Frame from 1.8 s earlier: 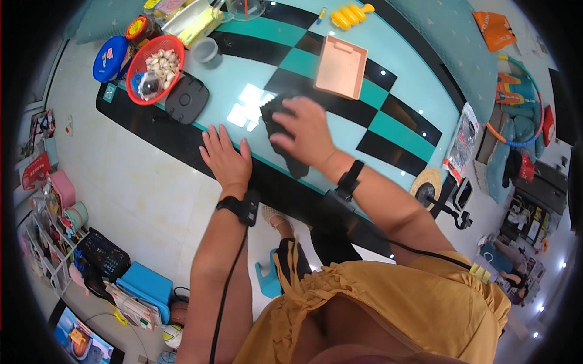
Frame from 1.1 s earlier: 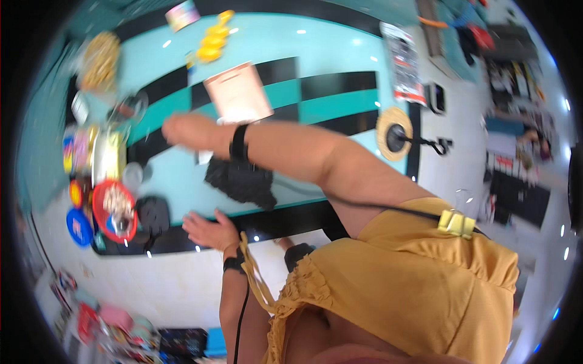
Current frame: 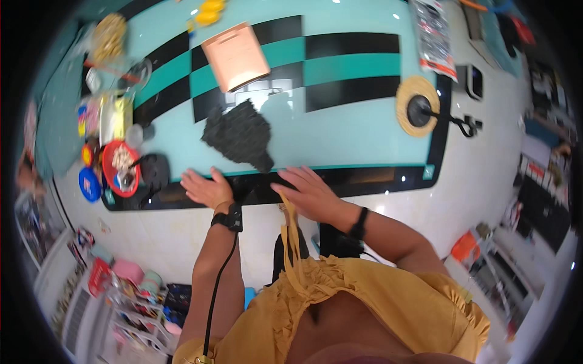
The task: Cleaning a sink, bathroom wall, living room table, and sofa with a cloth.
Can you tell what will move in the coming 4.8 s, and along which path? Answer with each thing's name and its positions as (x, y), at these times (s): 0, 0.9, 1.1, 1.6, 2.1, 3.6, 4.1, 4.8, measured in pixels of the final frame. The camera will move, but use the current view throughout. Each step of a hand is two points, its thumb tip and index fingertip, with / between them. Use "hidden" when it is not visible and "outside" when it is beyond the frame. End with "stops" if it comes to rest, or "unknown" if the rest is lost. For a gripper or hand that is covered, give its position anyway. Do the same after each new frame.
dark gray cleaning cloth: (240, 135) (180, 109) (264, 152) (334, 33) (401, 152) hidden (235, 309) (224, 312)
right hand: (295, 198)/(281, 183) (188, 136)/(178, 126) (272, 176)/(259, 164) (311, 49)/(312, 34) (391, 169)/(393, 156) (296, 254)/(277, 234) (235, 342)/(231, 325) (240, 333)/(211, 323)

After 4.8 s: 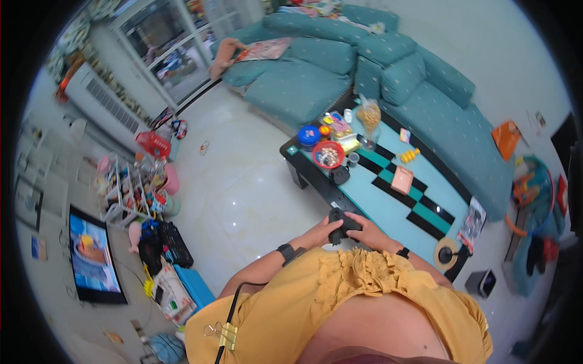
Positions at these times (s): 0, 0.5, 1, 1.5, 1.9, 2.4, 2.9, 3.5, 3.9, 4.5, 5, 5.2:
dark gray cleaning cloth: (341, 226) (365, 242) (404, 272) (427, 304) (428, 312) (405, 331) (401, 330) (387, 358) outside outside outside outside
left hand: (340, 219)/(343, 216) (368, 242)/(371, 234) (411, 262)/(410, 262) (433, 300)/(430, 300) (426, 319)/(424, 320) (500, 356)/outside unknown
right hand: (350, 231)/(346, 214) (376, 242)/(377, 232) (411, 275)/(413, 264) (424, 305)/(430, 305) (427, 315)/(425, 309) (406, 338)/(407, 334) (398, 338)/(400, 334) outside/(386, 362) outside outside outside outside

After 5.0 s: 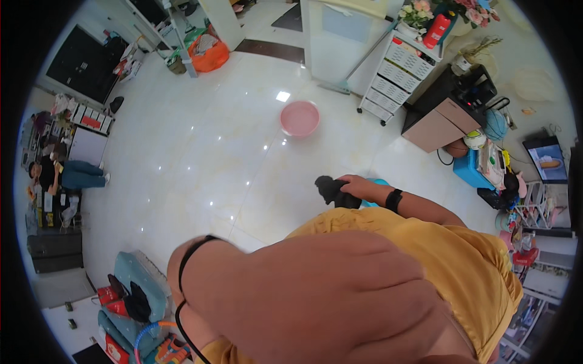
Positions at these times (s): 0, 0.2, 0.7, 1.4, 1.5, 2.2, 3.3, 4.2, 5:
dark gray cleaning cloth: (335, 191) (346, 194) (387, 188) (409, 182) (413, 194) (422, 256) (437, 311) (471, 311) (500, 320)
left hand: (400, 354)/(428, 313) outside/(445, 338) (393, 162)/(401, 148) (405, 184)/(409, 179) (409, 194)/(416, 197) (431, 249)/(424, 254) (449, 294)/(443, 294) (486, 295)/(481, 294) (504, 320)/(500, 322)
right hand: (341, 188)/(334, 183) (352, 190)/(346, 185) (398, 188)/(392, 178) (414, 192)/(417, 188) (415, 195)/(415, 192) (429, 262)/(430, 256) (436, 310)/(436, 309) (472, 313)/(469, 311) (501, 323)/(499, 323)

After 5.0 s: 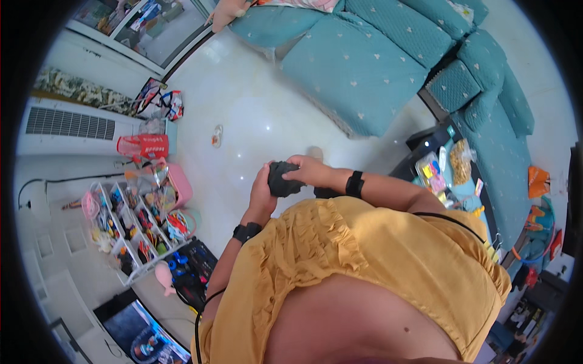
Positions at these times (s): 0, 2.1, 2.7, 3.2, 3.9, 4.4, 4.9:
dark gray cleaning cloth: (284, 178) outside outside outside (241, 6) (272, 18) (273, 21)
pink plush pig: (229, 11) outside outside outside outside stops
teal quilted seat cushion with cover: (269, 27) (269, 27) (269, 27) (269, 27) (269, 27) (277, 19) (279, 21)
left hand: (263, 162)/(274, 157) outside outside outside (253, 3)/(257, 7) (282, 21)/(292, 22) (281, 27)/(293, 30)
right hand: (284, 173)/(285, 167) outside unknown

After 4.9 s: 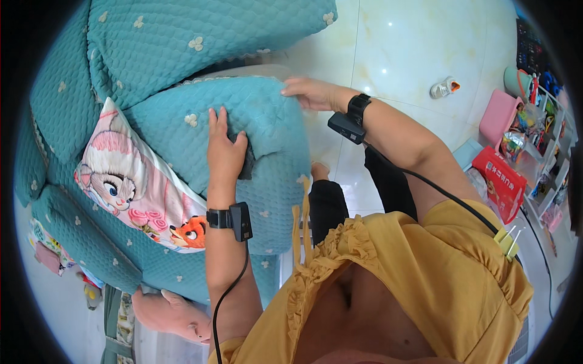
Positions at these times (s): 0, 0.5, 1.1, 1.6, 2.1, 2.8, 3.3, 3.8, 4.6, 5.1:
dark gray cleaning cloth: (245, 159) (247, 156) (250, 140) (198, 144) (278, 194) (257, 219) (225, 246) (342, 207) (308, 230) (278, 248)
pink cartoon rabbit and fox pillow: (137, 189) (137, 189) (137, 189) (137, 189) (137, 189) (164, 181) (167, 186) (168, 181) stops
teal quilted seat cushion with cover: (232, 150) (231, 149) (228, 142) (232, 149) (213, 150) (200, 252) (200, 252) (274, 157) (267, 135) (192, 139)
left hand: (240, 130)/(222, 106) (244, 131)/(227, 108) (240, 110)/(230, 84) (181, 114)/(167, 100) (253, 179)/(249, 170) (232, 219)/(236, 211) (215, 252)/(217, 249) (329, 204)/(331, 202) (321, 214)/(323, 214) (263, 234)/(267, 229)
right hand: (281, 81)/(274, 90) (274, 76)/(275, 86) (273, 66)/(275, 62) (275, 62)/(270, 61) (256, 79)/(252, 63) (223, 148)/(217, 124) (178, 185)/(182, 183) (316, 138)/(320, 140) (332, 122)/(331, 126) (226, 159)/(232, 153)

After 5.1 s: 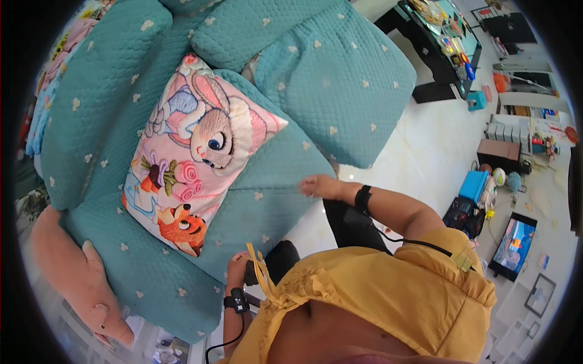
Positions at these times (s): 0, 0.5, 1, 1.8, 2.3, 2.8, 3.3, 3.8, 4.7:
dark gray cleaning cloth: (252, 272) (308, 183) (265, 88) (248, 79) (248, 85) (243, 85) (237, 88) (272, 103) (295, 163)
large teal quilted seat cover: (339, 86) (339, 86) (343, 84) (331, 79) (322, 82) (318, 83) (335, 71) (350, 80) (378, 89)
left hand: (248, 254)/(251, 253) (289, 165)/(288, 161) (251, 76)/(253, 75) (232, 73)/(238, 70) (238, 67)/(238, 55) (234, 68)/(235, 57) (227, 72)/(231, 61) (262, 87)/(249, 77) (295, 146)/(296, 142)
right hand: (302, 185)/(298, 186) (292, 79)/(287, 77) (274, 63)/(263, 63) (275, 67)/(270, 67) (257, 66)/(250, 67) (234, 70)/(231, 72) (233, 81)/(232, 80) (394, 130)/(396, 134) (376, 167)/(371, 171)

